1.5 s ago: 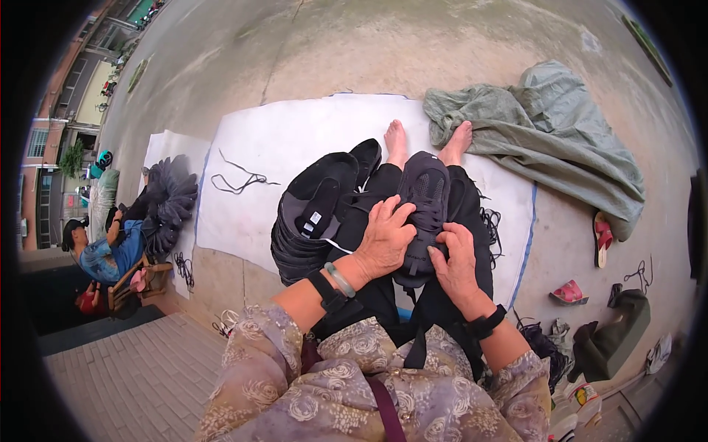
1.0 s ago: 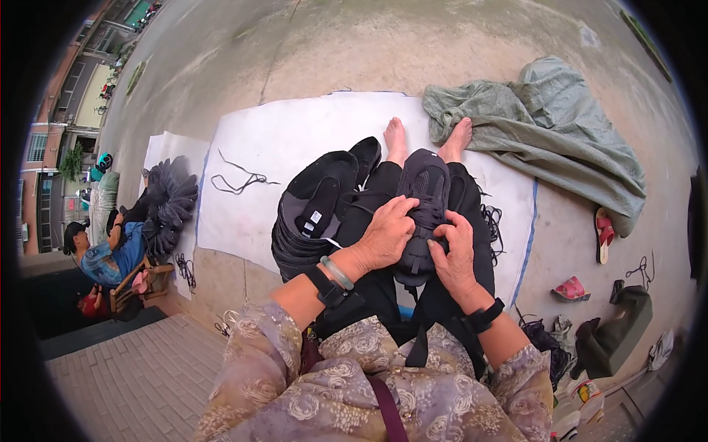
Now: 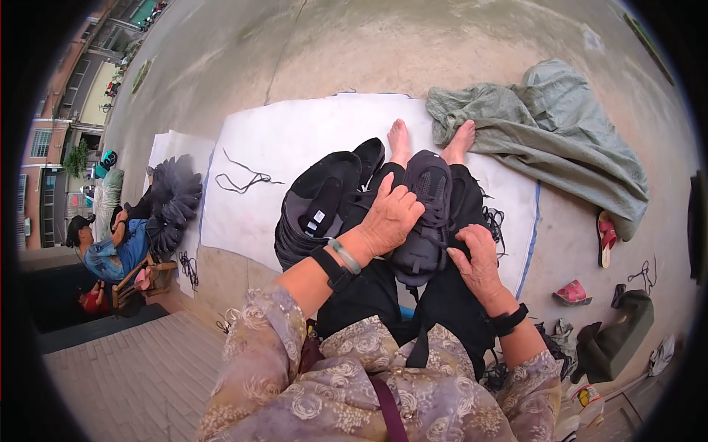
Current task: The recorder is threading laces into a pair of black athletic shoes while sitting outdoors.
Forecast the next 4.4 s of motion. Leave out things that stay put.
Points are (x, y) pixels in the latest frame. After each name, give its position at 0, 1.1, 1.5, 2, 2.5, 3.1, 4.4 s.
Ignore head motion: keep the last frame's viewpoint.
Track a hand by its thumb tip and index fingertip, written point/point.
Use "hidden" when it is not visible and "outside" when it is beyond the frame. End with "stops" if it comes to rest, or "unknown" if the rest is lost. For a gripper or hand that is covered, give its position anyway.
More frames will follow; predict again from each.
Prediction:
dark flat shoelace: (434, 212) (431, 227) (439, 225) (447, 228) (412, 225) (425, 221) (430, 218)
left hand: (408, 216)/(414, 212) (402, 200)/(402, 206) (435, 235)/(433, 230) (443, 239)/(441, 233) (254, 233)/(253, 229) (394, 235)/(391, 227) (406, 237)/(404, 233)
right hand: (456, 254)/(463, 243) (531, 296)/(536, 286) (432, 254)/(444, 233) (448, 248)/(448, 225) (443, 251)/(460, 217) (447, 251)/(458, 221) (447, 241)/(452, 248)

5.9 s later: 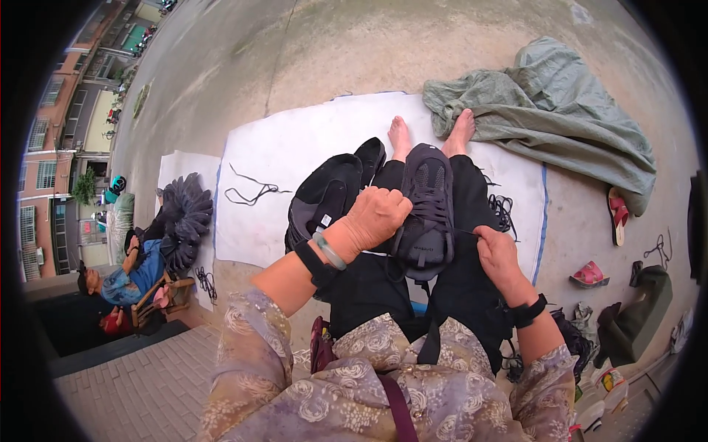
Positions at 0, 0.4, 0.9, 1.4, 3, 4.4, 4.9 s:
dark flat shoelace: (429, 214) (439, 219) (435, 220) (422, 199) (437, 212) (427, 212) (425, 210)
left hand: (400, 211)/(401, 212) (420, 220)/(421, 214) (423, 236)/(417, 231) (405, 226)/(411, 214) (407, 235)/(411, 225) (417, 237)/(411, 226) (415, 239)/(413, 225)
right hand: (484, 237)/(479, 229) (535, 244)/(534, 228) (504, 251)/(505, 238) (418, 223)/(409, 224) (506, 210)/(507, 207) (443, 234)/(442, 229) (436, 234)/(439, 226)

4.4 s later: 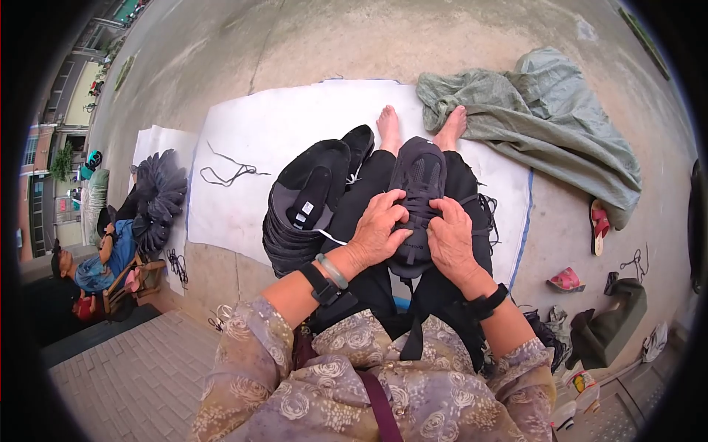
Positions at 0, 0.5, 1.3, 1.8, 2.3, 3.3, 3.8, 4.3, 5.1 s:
left hand: (406, 233)/(401, 222) (404, 235)/(403, 220) (410, 229)/(409, 218) (408, 226)/(409, 220) (269, 188)/(266, 184) (295, 200)/(295, 204) (281, 215)/(280, 213) (178, 197)/(179, 199) (381, 193)/(384, 204)
right hand: (432, 231)/(432, 227) (426, 231)/(430, 224) (424, 227)/(426, 223) (422, 229)/(426, 226) (468, 219)/(469, 215) (462, 238)/(466, 237) (502, 248)/(504, 240) (646, 258)/(649, 242) (451, 216)/(447, 219)

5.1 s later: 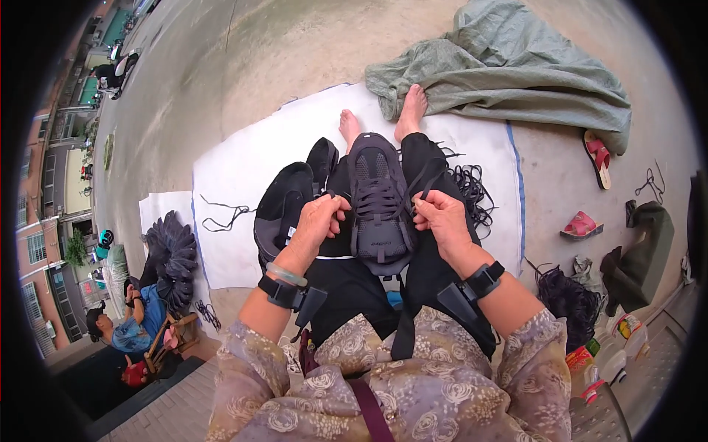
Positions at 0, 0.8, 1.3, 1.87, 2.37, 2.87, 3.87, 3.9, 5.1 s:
dark flat shoelace: (377, 202) (378, 201) (378, 200) (382, 195) (368, 196) (365, 198) (392, 208) (392, 209) (380, 212)
left hand: (339, 202)/(347, 211) (338, 219)/(344, 220) (349, 212)/(351, 216) (368, 218)/(360, 225) (363, 216)/(359, 219) (364, 214)/(361, 221) (373, 226)/(371, 229) (378, 226)/(377, 228) (267, 278)/(262, 277)
right hand: (414, 202)/(412, 206) (405, 216)/(406, 211) (404, 222)/(414, 216) (414, 219)/(422, 216) (379, 232)/(372, 222) (371, 225)/(372, 218) (491, 267)/(490, 251) (476, 261)/(475, 242) (420, 216)/(425, 197)

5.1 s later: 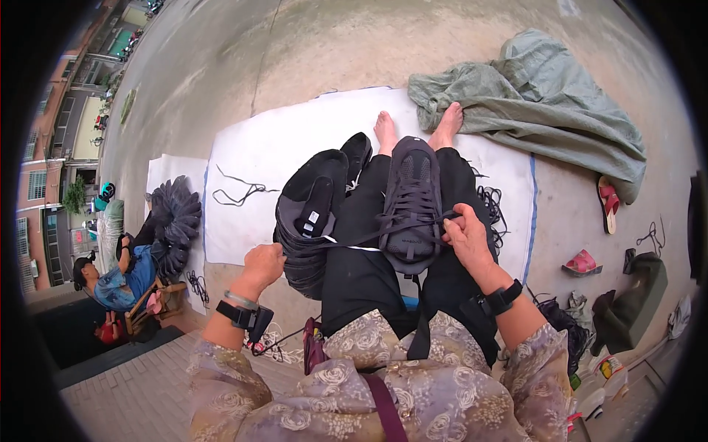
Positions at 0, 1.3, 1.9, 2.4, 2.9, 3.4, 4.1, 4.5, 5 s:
left hand: (281, 257)/(276, 255) (379, 217)/(372, 230) (365, 241)/(362, 245) (331, 246)/(333, 238) (275, 236)/(275, 233) (317, 218)/(314, 238) (366, 212)/(369, 225) (360, 214)/(362, 225) (368, 206)/(369, 212)
right hand: (447, 224)/(454, 207) (454, 225)/(454, 216) (483, 255)/(487, 248) (507, 277)/(509, 272) (564, 270)/(566, 268) (508, 229)/(504, 241) (438, 223)/(437, 223) (433, 227)/(432, 227) (435, 229)/(447, 234)

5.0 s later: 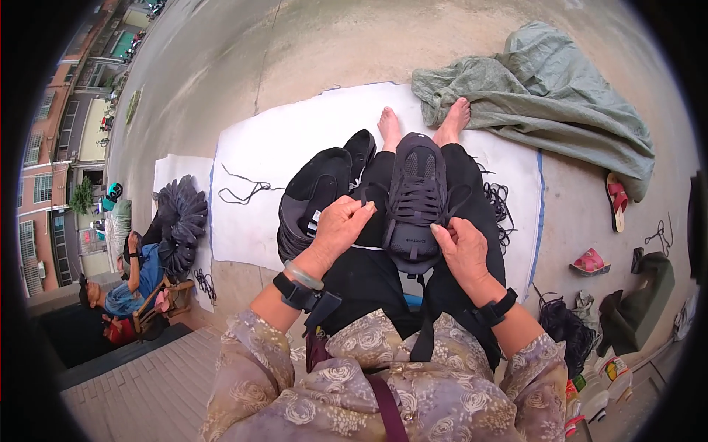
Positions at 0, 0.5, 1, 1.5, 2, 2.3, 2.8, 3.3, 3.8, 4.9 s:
dark flat shoelace: (417, 202) (420, 198) (422, 199) (420, 200) (408, 207) (403, 205) (423, 212) (415, 205) (412, 212) (418, 207)
left hand: (370, 206)/(371, 212) (388, 204)/(381, 213) (397, 207)/(392, 208) (400, 214)/(379, 206) (395, 234)/(392, 215) (389, 228)/(392, 214) (401, 232)/(403, 219) (434, 238)/(432, 236) (344, 237)/(344, 236) (383, 214)/(388, 204)
right hand: (439, 229)/(451, 234) (449, 228)/(460, 234) (453, 230)/(464, 236) (453, 235)/(463, 231) (407, 232)/(406, 222) (407, 230)/(408, 225) (485, 275)/(487, 264) (443, 236)/(444, 228) (443, 238)/(443, 224) (456, 229)/(456, 223)

